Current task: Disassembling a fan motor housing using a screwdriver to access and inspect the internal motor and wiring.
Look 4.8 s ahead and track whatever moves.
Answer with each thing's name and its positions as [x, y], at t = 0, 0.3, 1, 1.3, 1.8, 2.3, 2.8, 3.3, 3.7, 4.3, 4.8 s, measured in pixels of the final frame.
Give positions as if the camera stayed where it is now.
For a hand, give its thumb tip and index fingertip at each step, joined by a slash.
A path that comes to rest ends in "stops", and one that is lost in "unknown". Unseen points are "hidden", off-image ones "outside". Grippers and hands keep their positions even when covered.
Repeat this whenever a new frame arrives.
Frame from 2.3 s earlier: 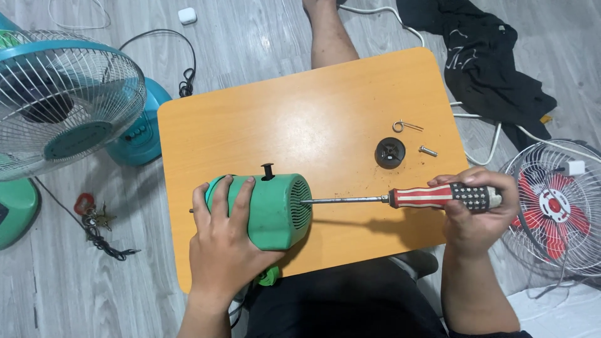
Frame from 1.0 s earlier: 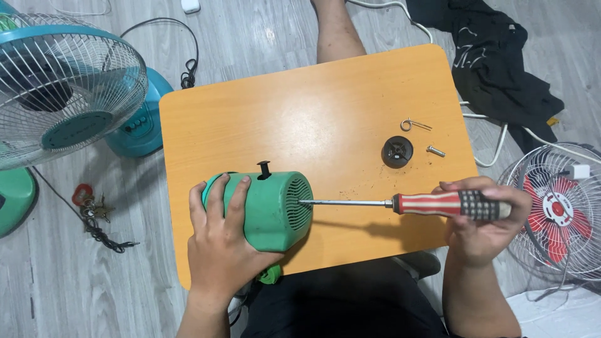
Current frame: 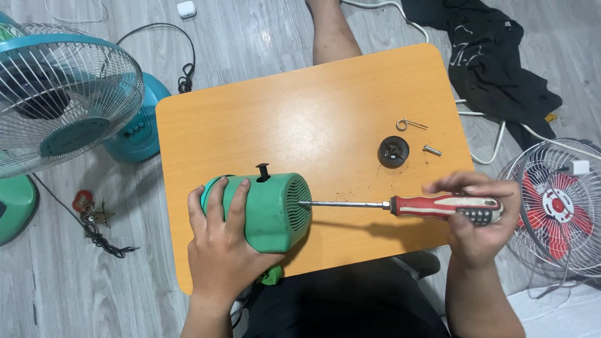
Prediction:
flag-patterned screwdriver: [413, 207] [415, 198] [415, 210] [411, 212] [409, 209] [403, 213] [428, 218] [298, 267] [285, 290] [265, 325] [368, 166]
left hand: [284, 240]/[246, 180] [286, 239]/[249, 181] [290, 235]/[253, 180] [285, 237]/[252, 181] [294, 236]/[259, 180] [297, 240]/[278, 186] [290, 232]/[277, 180] [324, 232]/[311, 182] [335, 271]/[364, 290] [319, 284]/[339, 275] [313, 268]/[300, 254]
right hand: [454, 212]/[478, 191] [451, 213]/[487, 183] [450, 226]/[458, 196] [444, 223]/[460, 207] [435, 203]/[432, 212] [411, 226]/[406, 204] [441, 238]/[434, 222] [332, 282]/[304, 282] outside [307, 328]/[292, 333] [375, 184]/[359, 182]

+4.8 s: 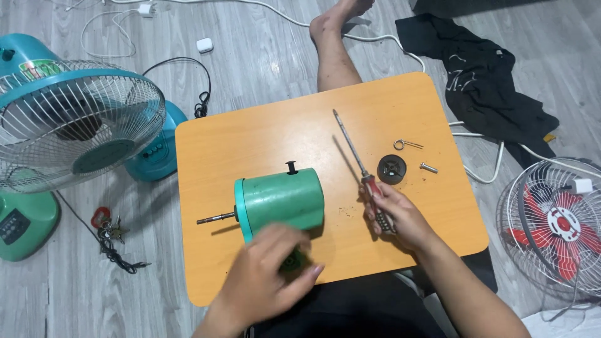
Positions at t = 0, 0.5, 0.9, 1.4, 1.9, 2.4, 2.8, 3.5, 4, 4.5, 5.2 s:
left hand: [319, 266]/[306, 253] [314, 234]/[303, 167] [319, 231]/[303, 169] [327, 235]/[304, 166] [233, 230]/[222, 207] [231, 228]/[221, 220] [232, 229]/[230, 225] [227, 227]/[230, 228] [230, 226]/[231, 226] [231, 230]/[227, 223] [233, 232]/[225, 222]

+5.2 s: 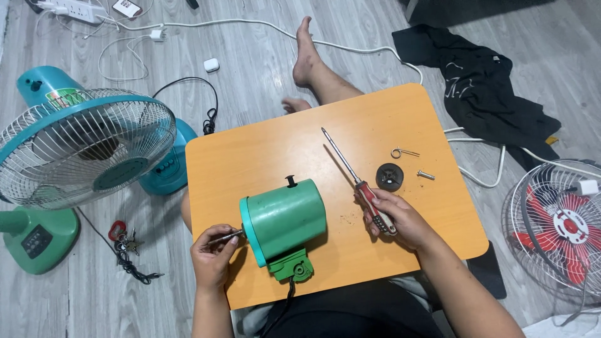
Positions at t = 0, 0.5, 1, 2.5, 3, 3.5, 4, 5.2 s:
left hand: [236, 241]/[228, 231] [232, 239]/[227, 229] [232, 240]/[227, 231] [234, 240]/[225, 234] [234, 239]/[226, 235] [230, 241]/[220, 234] [233, 240]/[222, 228] [306, 266]/[314, 200]

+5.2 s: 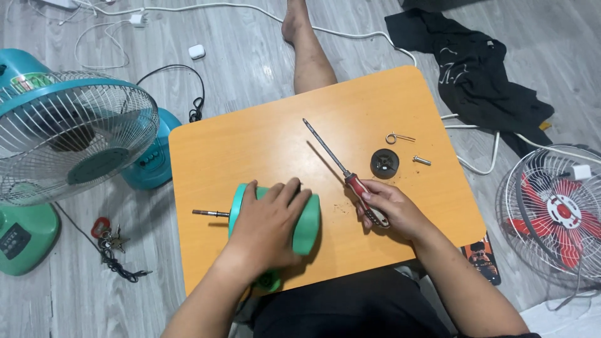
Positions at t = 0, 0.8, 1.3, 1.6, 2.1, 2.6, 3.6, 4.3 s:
green fan motor housing: [274, 222] [259, 243] [260, 248] [255, 230] [277, 235] [266, 238] stops
flag-patterned screwdriver: [348, 176] [345, 181] [331, 185] stops
left hand: [299, 258]/[308, 190] [290, 301]/[234, 218] [275, 292]/[252, 244] [275, 256]/[284, 256] [297, 265]/[282, 274] [273, 273]/[250, 264] [259, 286]/[212, 214] [253, 274]/[229, 210]
right hand: [366, 195]/[350, 183] [360, 205]/[348, 187] [341, 207]/[342, 183] [345, 200]/[343, 183] [347, 200]/[346, 183] [344, 201]/[344, 184] [342, 205]/[342, 186] [349, 204]/[352, 184]

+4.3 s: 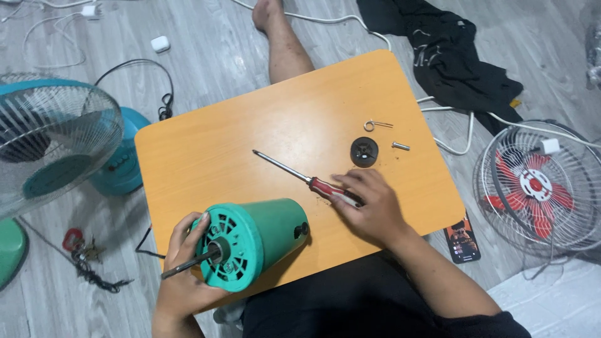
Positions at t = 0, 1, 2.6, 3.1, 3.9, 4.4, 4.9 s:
green fan motor housing: [251, 242] [244, 244] hidden [239, 269] [245, 275] [252, 247] [252, 237]
left hand: [241, 280]/[210, 217] [244, 287]/[227, 206] unknown
right hand: [334, 199]/[335, 178] [386, 156]/[386, 144] [272, 303]/[263, 266] [284, 327]/[286, 220] [292, 296]/[283, 218] [294, 264]/[278, 204] [293, 258]/[283, 205]

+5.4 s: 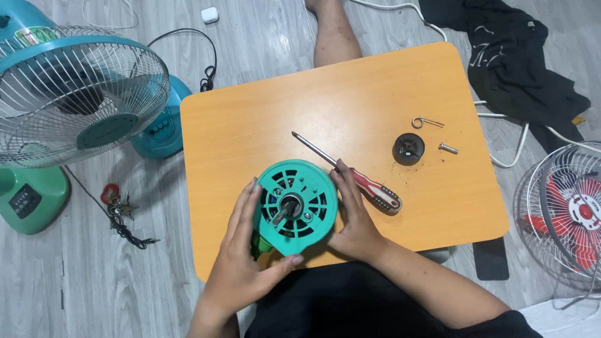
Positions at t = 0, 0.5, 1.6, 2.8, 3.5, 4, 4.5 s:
green fan motor housing: [295, 207] [294, 196] [268, 165] [263, 146] [263, 153] [262, 160] [268, 178]
left hand: [302, 260]/[262, 188] [284, 245]/[252, 200] [277, 222]/[284, 196] [299, 202]/[298, 178] [300, 222]/[267, 195] [293, 230]/[262, 196] [261, 238]/[249, 198]
right hand: [312, 230]/[331, 171] [327, 223]/[335, 173] [314, 195]/[306, 147] [441, 256]/[413, 256] unknown

